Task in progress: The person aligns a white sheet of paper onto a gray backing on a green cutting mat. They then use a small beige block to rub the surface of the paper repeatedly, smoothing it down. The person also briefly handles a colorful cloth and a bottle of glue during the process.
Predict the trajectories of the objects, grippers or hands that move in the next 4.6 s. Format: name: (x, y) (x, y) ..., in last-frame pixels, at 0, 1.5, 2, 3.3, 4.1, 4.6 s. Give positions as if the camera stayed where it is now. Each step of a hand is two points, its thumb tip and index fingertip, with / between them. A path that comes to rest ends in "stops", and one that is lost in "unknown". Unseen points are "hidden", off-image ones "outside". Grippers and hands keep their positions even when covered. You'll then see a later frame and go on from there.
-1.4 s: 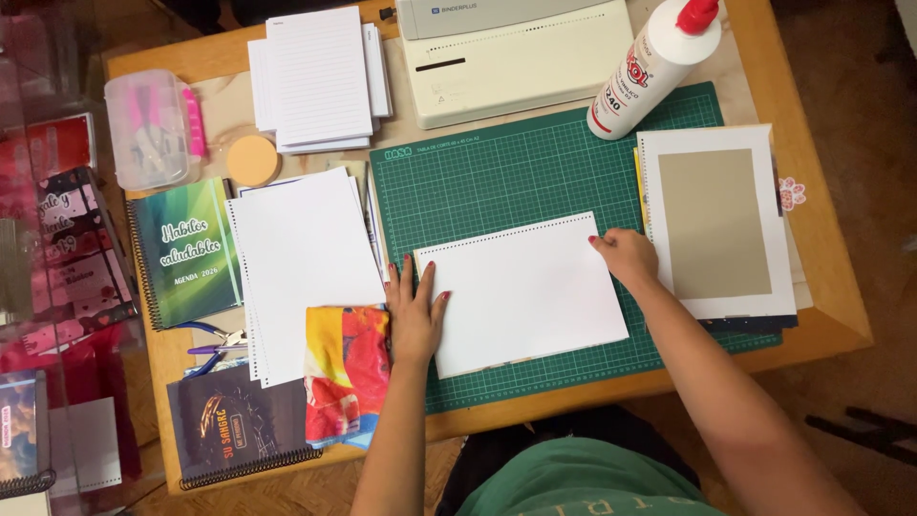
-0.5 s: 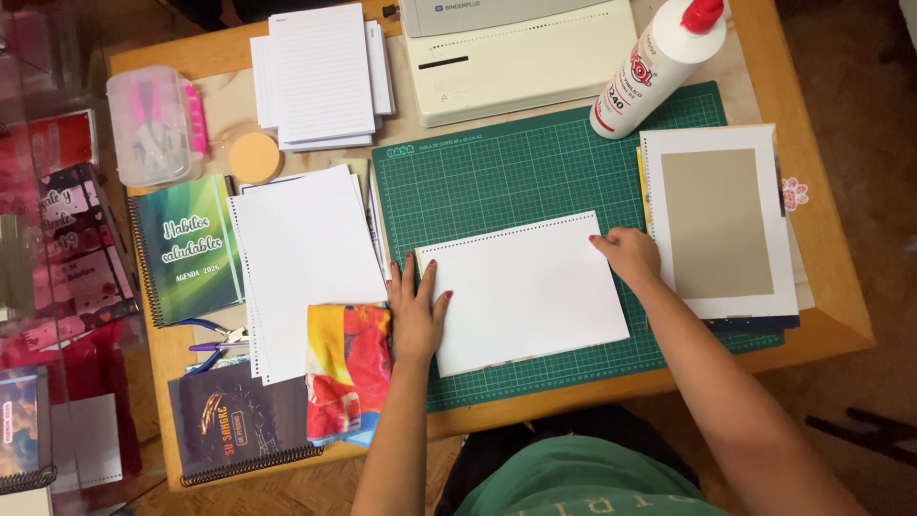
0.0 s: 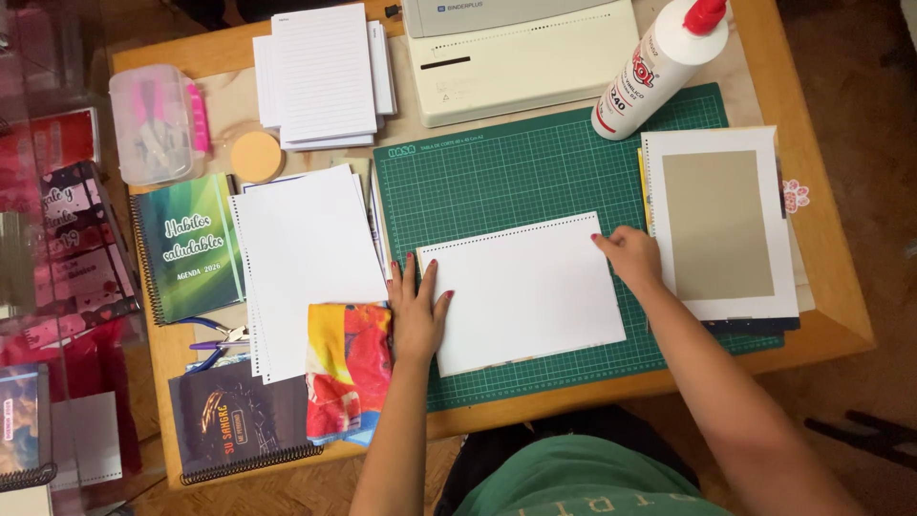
white punched sheet on backing board: (520, 294) (526, 297) (530, 292) (527, 290) (516, 272) (517, 272)
left hand: (450, 292)/(434, 263) (447, 274)/(428, 261) (434, 255)/(431, 252) (407, 249)/(407, 242) (399, 237)/(398, 232) (397, 238)/(395, 233)
right hand: (594, 239)/(606, 252) (587, 247)/(602, 232) (611, 232)/(616, 209) (622, 210)/(626, 196) (625, 183)/(617, 189) (625, 181)/(622, 192)

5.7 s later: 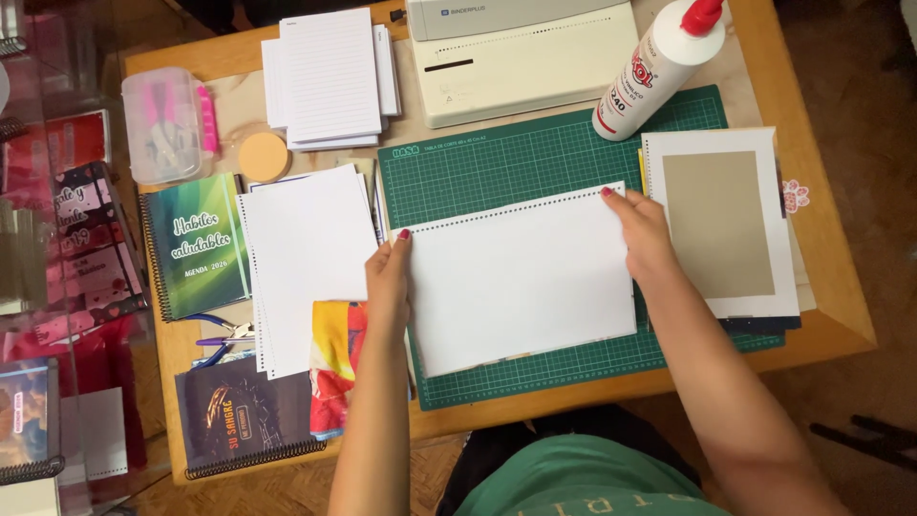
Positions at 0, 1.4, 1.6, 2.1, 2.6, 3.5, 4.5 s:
small beige block: (358, 169) hidden hidden (374, 161) (475, 203) (534, 150) (501, 250)
left hand: (409, 234)/(416, 241) (386, 191)/(362, 167) (382, 172)/(355, 158) (393, 179)/(366, 148) (499, 220)/(470, 190) (494, 268)/(497, 253) (533, 306)/(520, 272)
right hand: (601, 192)/(602, 198) (535, 240)/(532, 231) (538, 251)/(532, 241) (529, 250)/(523, 241) (486, 224)/(474, 197) (550, 158)/(546, 145) (511, 251)/(500, 247)

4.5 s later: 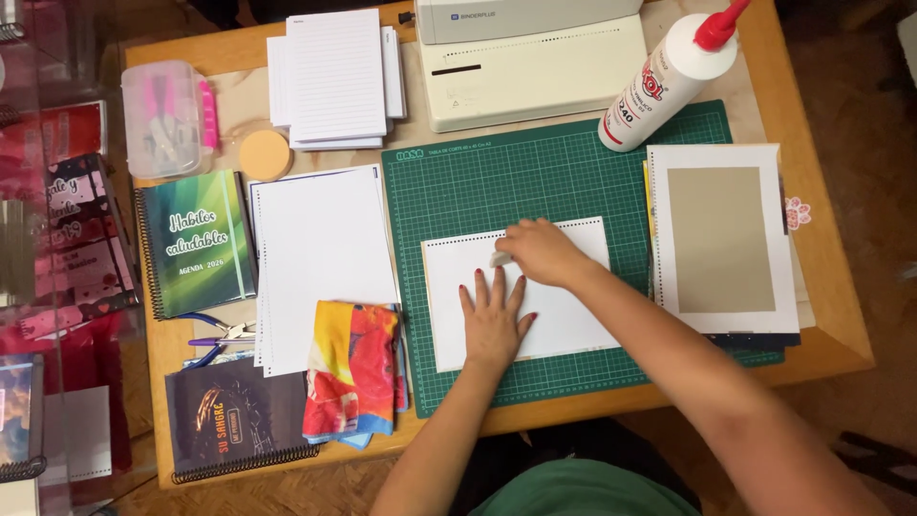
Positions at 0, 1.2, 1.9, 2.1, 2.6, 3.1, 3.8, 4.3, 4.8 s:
small beige block: (506, 257) (443, 247) (454, 249) (481, 239) (485, 232) (550, 222) (560, 190) (565, 202) (583, 172)
right hand: (514, 258)/(503, 254) (449, 248)/(437, 236) (465, 251)/(448, 242) (495, 241)/(476, 233) (504, 234)/(481, 225) (562, 231)/(543, 213) (570, 197)/(550, 178) (576, 211)/(558, 194) (581, 161)/(580, 141)

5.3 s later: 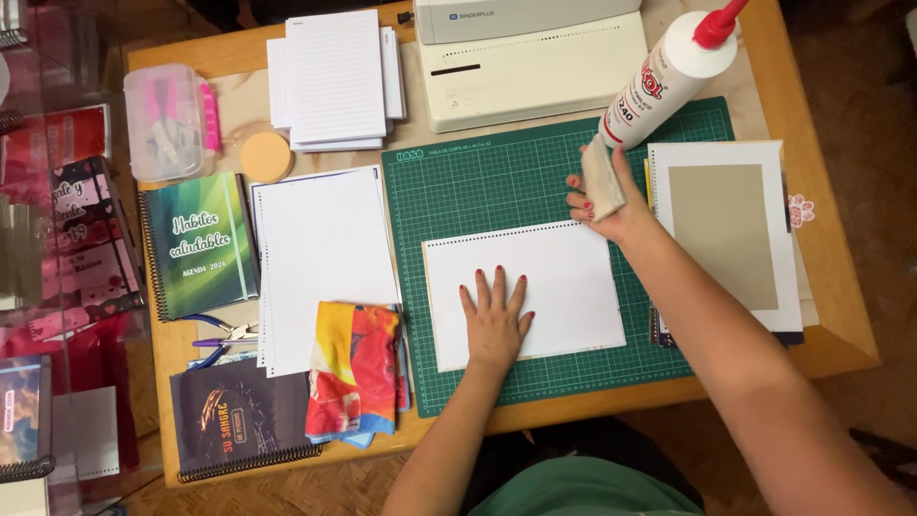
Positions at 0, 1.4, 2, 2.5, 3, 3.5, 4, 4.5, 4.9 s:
small beige block: (602, 178) (459, 238) (444, 240) (533, 222) (594, 189) (580, 188) (517, 272) (535, 241) (517, 252)
left hand: (532, 313)/(523, 278) (533, 314)/(524, 282) (532, 315)/(522, 286) (534, 314)/(524, 279) (534, 313)/(524, 279) (533, 301)/(524, 280) (486, 223)/(468, 201) (504, 299)/(487, 242) (510, 323)/(477, 254)
right hand: (619, 143)/(580, 148) (471, 241)/(457, 235) (457, 242)/(444, 238) (544, 228)/(528, 214) (592, 196)/(590, 173) (581, 176)/(581, 175) (505, 268)/(506, 234) (549, 248)/(530, 240) (510, 264)/(494, 251)

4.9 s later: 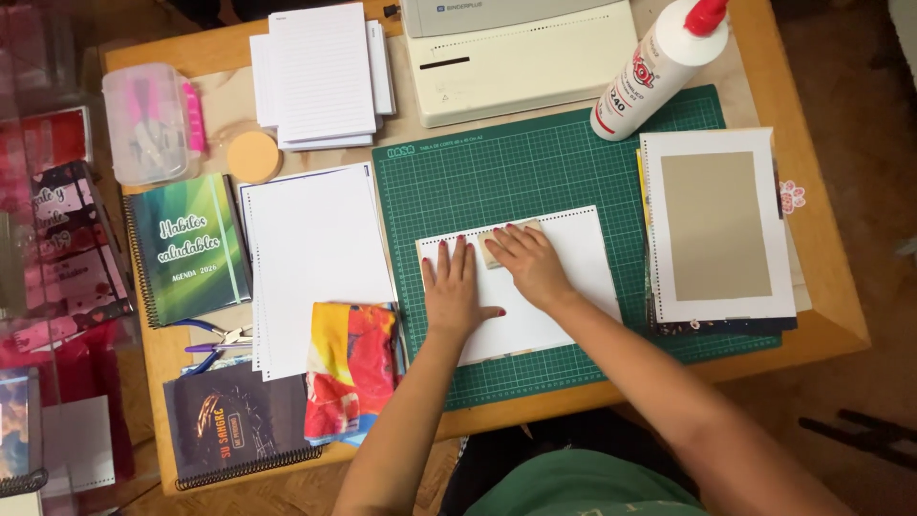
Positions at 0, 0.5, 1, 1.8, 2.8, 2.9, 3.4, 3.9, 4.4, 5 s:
small beige block: (510, 244) (508, 237) (507, 240) (522, 258) (575, 242) (576, 251) (564, 245) (558, 230) (558, 237) (540, 251)
right hand: (504, 256)/(487, 243) (506, 242)/(488, 233) (505, 246)/(488, 238) (520, 265)/(504, 258) (569, 250)/(553, 241) (570, 260)/(554, 251) (570, 247)/(557, 245) (568, 229)/(556, 231) (570, 236)/(557, 237) (547, 253)/(534, 256)

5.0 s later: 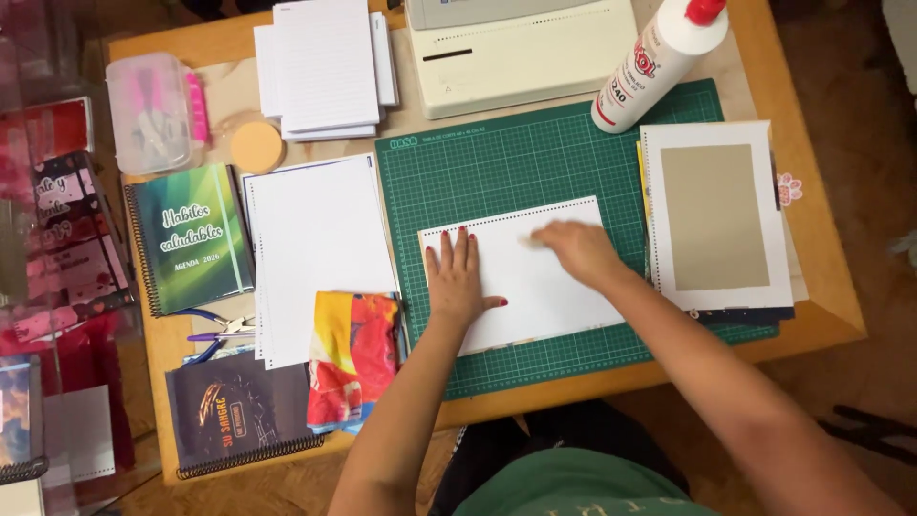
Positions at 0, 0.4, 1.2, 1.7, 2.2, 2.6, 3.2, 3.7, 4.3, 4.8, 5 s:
small beige block: (539, 239) (524, 287) (483, 241) (474, 236) (500, 237) (451, 247) (457, 241) (439, 250) (449, 236) (451, 261) (485, 211)
left hand: (510, 302)/(472, 236) (506, 304)/(473, 238) (579, 320)/(570, 291) (582, 313)/(574, 280) (588, 318)/(574, 293) (582, 323)/(573, 289) (579, 323)/(577, 278) (579, 322)/(576, 277) (582, 324)/(572, 289) (580, 321)/(579, 282) (523, 294)/(540, 289)
right hand: (546, 242)/(533, 245) (537, 287)/(525, 291) (491, 246)/(478, 241) (480, 241)/(467, 239) (508, 249)/(495, 237) (462, 253)/(447, 247) (467, 247)/(451, 243) (446, 252)/(430, 253) (454, 241)/(440, 238) (461, 265)/(447, 257) (497, 217)/(482, 207)

